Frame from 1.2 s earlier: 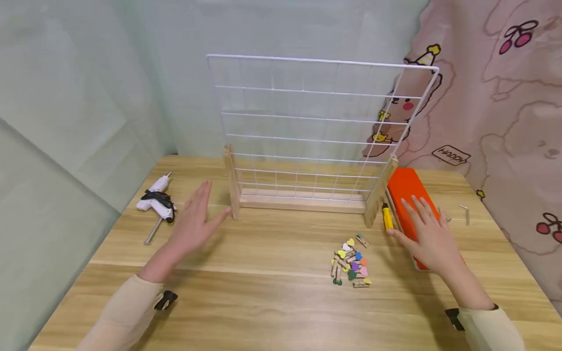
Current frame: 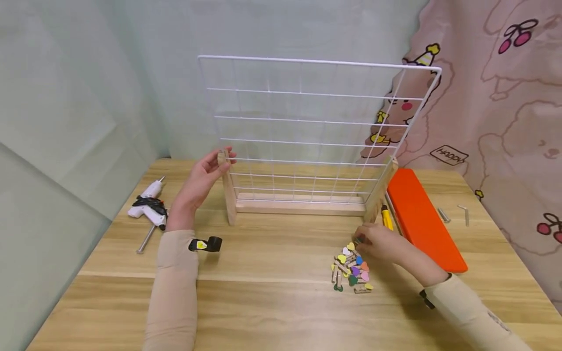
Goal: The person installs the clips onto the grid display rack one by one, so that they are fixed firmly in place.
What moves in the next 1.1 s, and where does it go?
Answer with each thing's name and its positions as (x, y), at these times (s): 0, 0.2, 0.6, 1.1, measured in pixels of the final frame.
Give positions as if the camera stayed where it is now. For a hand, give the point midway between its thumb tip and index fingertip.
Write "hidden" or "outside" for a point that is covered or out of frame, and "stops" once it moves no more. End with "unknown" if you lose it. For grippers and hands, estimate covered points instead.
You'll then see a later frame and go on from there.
teal heart clip: (361, 240) (360, 239) (365, 233) (333, 187)
right hand: (346, 246) (348, 245) (346, 235) (319, 188)

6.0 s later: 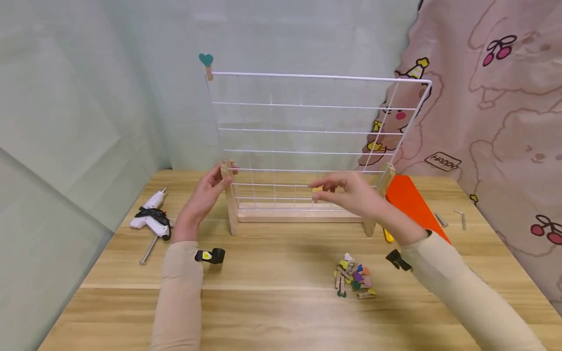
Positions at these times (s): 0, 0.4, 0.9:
pale yellow heart clip: (316, 193) (253, 115) (228, 55)
right hand: (302, 194) (239, 115) (215, 47)

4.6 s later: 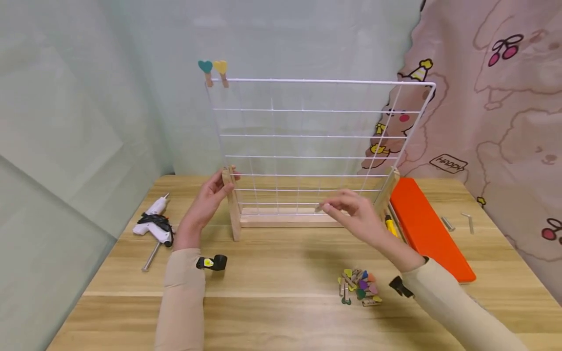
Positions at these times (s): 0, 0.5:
white heart clip: (320, 207) (269, 112)
right hand: (314, 210) (260, 106)

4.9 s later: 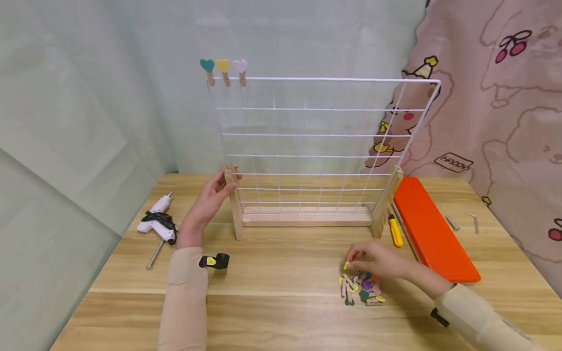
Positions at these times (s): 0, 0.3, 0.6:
bright yellow heart clip: (347, 265) (330, 242) (299, 189)
right hand: (339, 267) (318, 239) (287, 189)

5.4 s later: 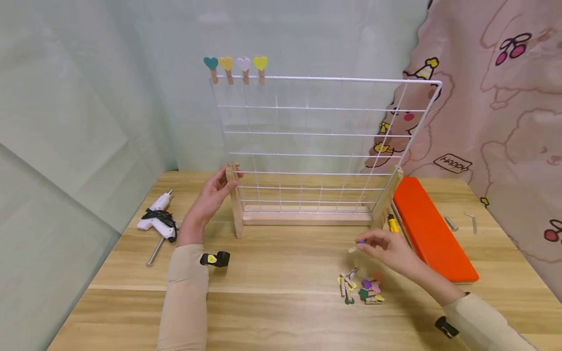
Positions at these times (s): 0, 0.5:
blue heart clip: (357, 246) (310, 158)
right hand: (349, 246) (306, 156)

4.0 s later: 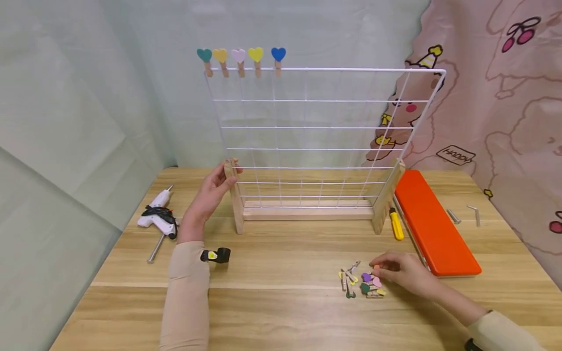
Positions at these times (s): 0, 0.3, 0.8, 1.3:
orange heart clip: (376, 270) (376, 272) (373, 266) (346, 200)
right hand: (363, 269) (367, 274) (369, 267) (338, 198)

